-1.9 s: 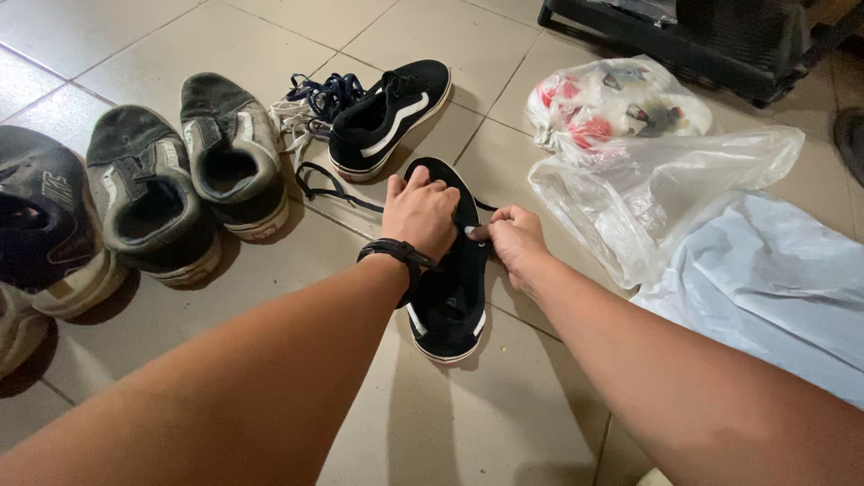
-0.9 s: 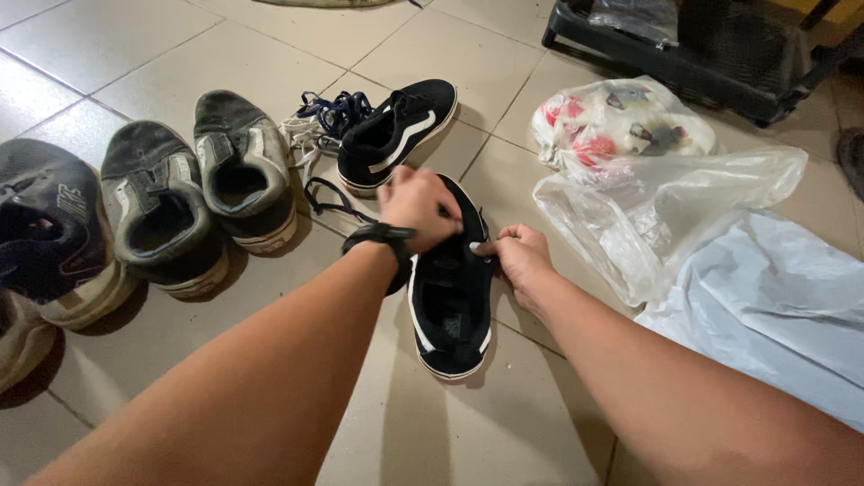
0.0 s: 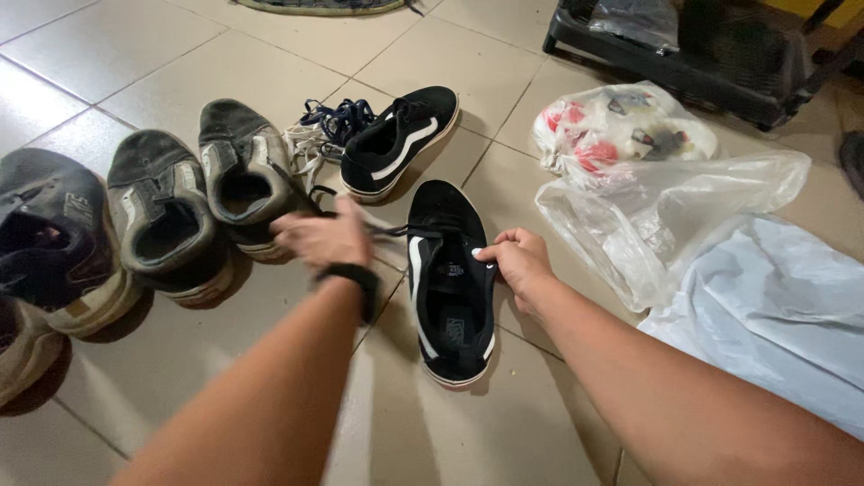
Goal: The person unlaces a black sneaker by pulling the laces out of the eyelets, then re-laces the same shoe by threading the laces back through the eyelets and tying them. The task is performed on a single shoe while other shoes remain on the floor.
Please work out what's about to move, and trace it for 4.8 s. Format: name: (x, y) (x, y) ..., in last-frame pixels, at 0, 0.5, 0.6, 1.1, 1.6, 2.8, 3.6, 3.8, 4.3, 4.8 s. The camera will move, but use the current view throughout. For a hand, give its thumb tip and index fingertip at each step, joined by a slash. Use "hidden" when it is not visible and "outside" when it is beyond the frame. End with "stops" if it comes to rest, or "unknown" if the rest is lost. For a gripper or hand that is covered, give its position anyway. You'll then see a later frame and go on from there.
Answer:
black sneaker with white stripe: (451, 282) (452, 281) (452, 280) (451, 285) (405, 273) (417, 268) (415, 271) (417, 267) (416, 274) (416, 274)
black shoelace: (371, 227) (340, 218) (340, 218) (424, 231) (427, 233) (434, 217) (439, 228) (442, 225) (445, 231) (449, 226)
left hand: (346, 196)/(284, 222) (417, 251)/(398, 207) (409, 249)/(392, 209) (419, 257)/(400, 215) (401, 218)/(412, 186) (425, 221)/(428, 205) (424, 236)/(414, 224) (431, 239)/(419, 223) (409, 226)/(417, 215) (419, 223)/(419, 216)
right hand: (479, 252)/(493, 242) (474, 251)/(481, 247) (477, 248)/(482, 246) (462, 250)/(453, 217) (470, 265)/(445, 257) (448, 230)/(448, 229) (453, 218)/(457, 226) (459, 211)/(466, 223) (464, 221)/(471, 230) (465, 219)/(468, 211)

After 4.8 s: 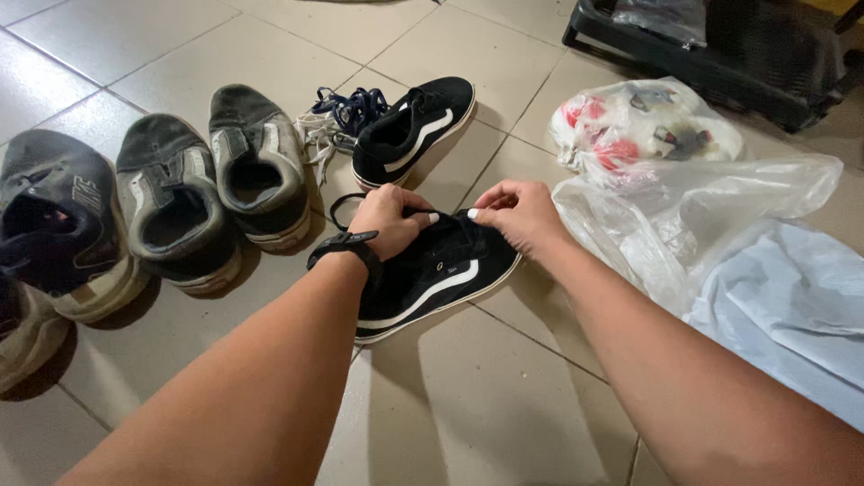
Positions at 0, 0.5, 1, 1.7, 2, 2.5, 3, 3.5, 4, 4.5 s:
black sneaker with white stripe: (427, 273) (427, 270) (427, 271) (426, 272) (425, 273) (424, 269) (408, 251) stops
black shoelace: (463, 224) (469, 227) (473, 229) (473, 231) (467, 230) (474, 231) (486, 267) (516, 260) (496, 250) (514, 252)
left hand: (431, 219)/(431, 212) (431, 219)/(430, 210) (430, 222)/(430, 217) (425, 222)/(430, 218) (423, 237)/(422, 218) (364, 263)/(370, 219) (328, 215)/(336, 203) (333, 223)/(335, 206) (335, 225)/(348, 209) (334, 230)/(350, 208)
right hand: (479, 217)/(482, 208) (489, 231)/(490, 234) (514, 216)/(516, 226) (507, 236)/(518, 217) (519, 240)/(519, 218) (511, 235)/(540, 202) (461, 253)/(469, 241) (532, 239)/(534, 236) (481, 222)/(476, 205) (453, 220)/(456, 215)

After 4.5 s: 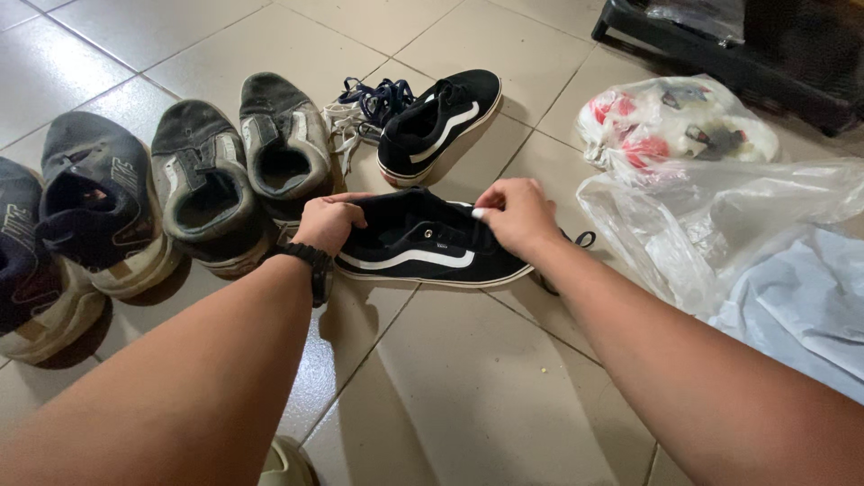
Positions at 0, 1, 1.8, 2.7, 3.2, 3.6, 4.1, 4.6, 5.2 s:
black shoelace: (540, 250) (569, 250) (573, 244) (530, 238) (574, 247) (574, 245) (556, 263) (559, 261) (549, 240)
left hand: (360, 220)/(376, 199) (361, 216)/(378, 202) (360, 210)/(372, 202) (356, 214)/(366, 209) (361, 213)/(368, 207) (363, 212)/(375, 204) (376, 193)/(376, 199) stops
right hand: (480, 214)/(483, 209) (487, 223)/(499, 229) (487, 221)/(490, 223) (539, 236)/(544, 241) (481, 221)/(491, 216) (487, 224)/(490, 226) (524, 218)/(519, 218) (490, 224)/(499, 215) (564, 233)/(572, 209)

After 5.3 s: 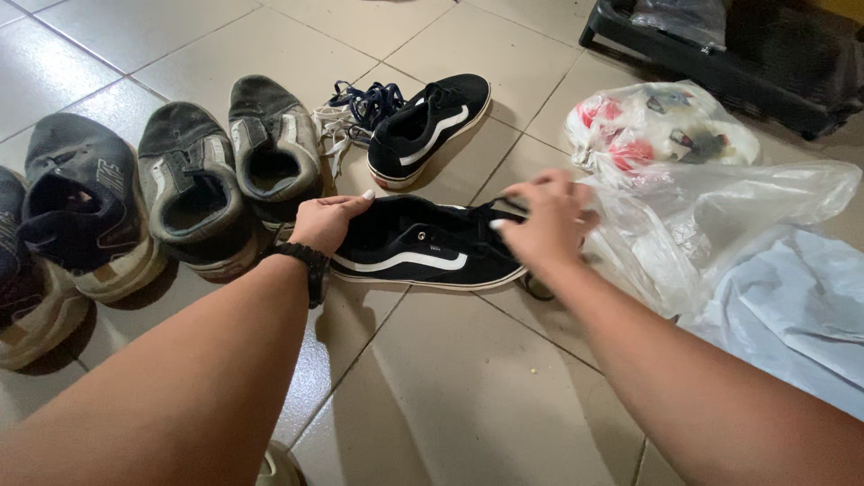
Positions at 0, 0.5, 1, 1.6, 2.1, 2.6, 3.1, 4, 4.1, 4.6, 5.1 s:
black sneaker with white stripe: (428, 244) (425, 239) (436, 246) (433, 238) (431, 245) (432, 247) (433, 245) (430, 244) (430, 243) (430, 260) (435, 261)
black shoelace: (529, 250) (549, 259) (559, 255) (577, 240) (551, 260) (570, 247) (570, 244) (583, 244) (584, 243) (570, 262) (588, 248)
left hand: (370, 196)/(368, 204) (371, 191)/(365, 197) (399, 215)/(410, 196) (429, 187)/(412, 191) (430, 187)/(414, 190) (429, 188)/(407, 189) (431, 189)/(408, 201) (419, 193)/(415, 191) (420, 194)/(415, 193) (420, 207)/(418, 203) (429, 208)/(429, 202)
right hand: (506, 230)/(513, 205) (488, 220)/(492, 220) (597, 219)/(616, 208) (478, 222)/(484, 205) (481, 222)/(477, 219) (472, 225)/(472, 224) (471, 224)/(474, 229) (481, 225)/(488, 229) (481, 225)/(488, 229) (485, 245)/(495, 241) (489, 237)/(499, 236)

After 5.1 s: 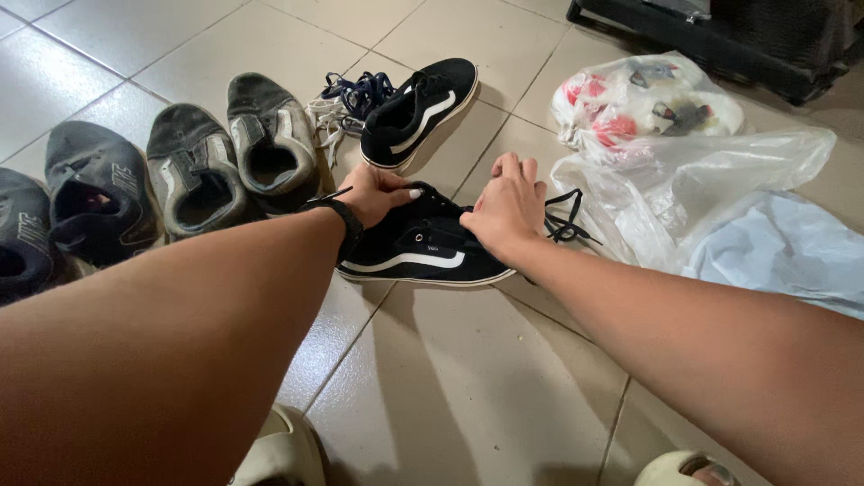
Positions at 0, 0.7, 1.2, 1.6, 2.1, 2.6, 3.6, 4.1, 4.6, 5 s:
black sneaker with white stripe: (425, 242) (430, 240) (430, 244) (431, 247) (428, 245) (428, 247) (427, 241) (428, 241) (421, 230) (427, 224)
black shoelace: (563, 225) (571, 222) (568, 225) (556, 225) (558, 232) (523, 237) (527, 259) (557, 232) (497, 252) (486, 244)
left hand: (417, 193)/(418, 188) (419, 190)/(415, 186) (423, 193)/(422, 183) (435, 201)/(438, 191) (437, 197)/(435, 191) (432, 196)/(431, 186) (429, 190)/(426, 177) (432, 189)/(434, 181) (406, 181)/(415, 166) (450, 204)/(433, 199)
right hand: (472, 218)/(482, 217) (484, 220)/(498, 225) (477, 227)/(482, 228) (480, 217)/(481, 218) (460, 227)/(474, 231) (478, 226)/(480, 234) (474, 242)/(477, 244) (454, 215)/(488, 198) (452, 219)/(447, 220) (499, 249)/(474, 188)

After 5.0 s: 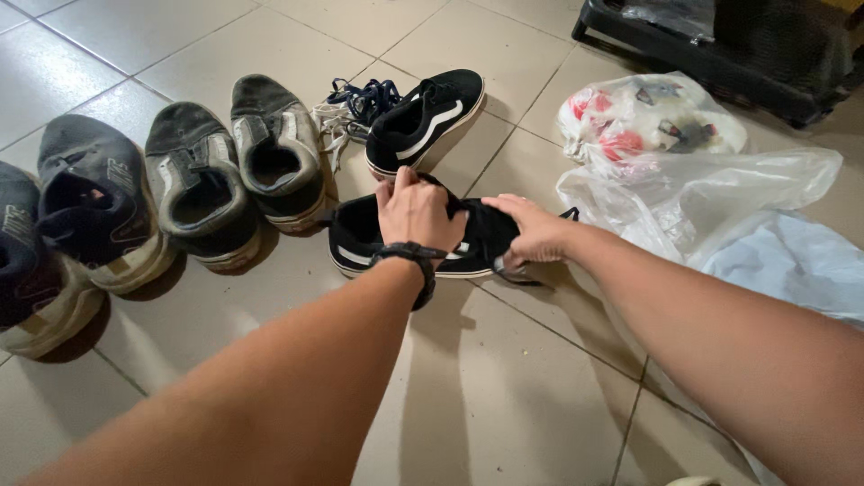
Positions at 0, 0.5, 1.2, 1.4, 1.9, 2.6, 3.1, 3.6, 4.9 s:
black sneaker with white stripe: (432, 235) (426, 226) stops
black shoelace: (494, 257) (466, 241) (470, 234) (465, 232) (420, 207) (375, 212) (377, 190) (463, 235) (460, 238)
left hand: (459, 215)/(442, 210) (382, 161)/(378, 170) (441, 215)/(442, 201) (441, 210)/(444, 199) (269, 127)/(262, 122) (451, 242)/(458, 226) (453, 202)/(450, 204) (448, 256)/(448, 232) (460, 214)/(457, 200)
right hand: (504, 262)/(480, 200) (495, 277)/(483, 207) stops

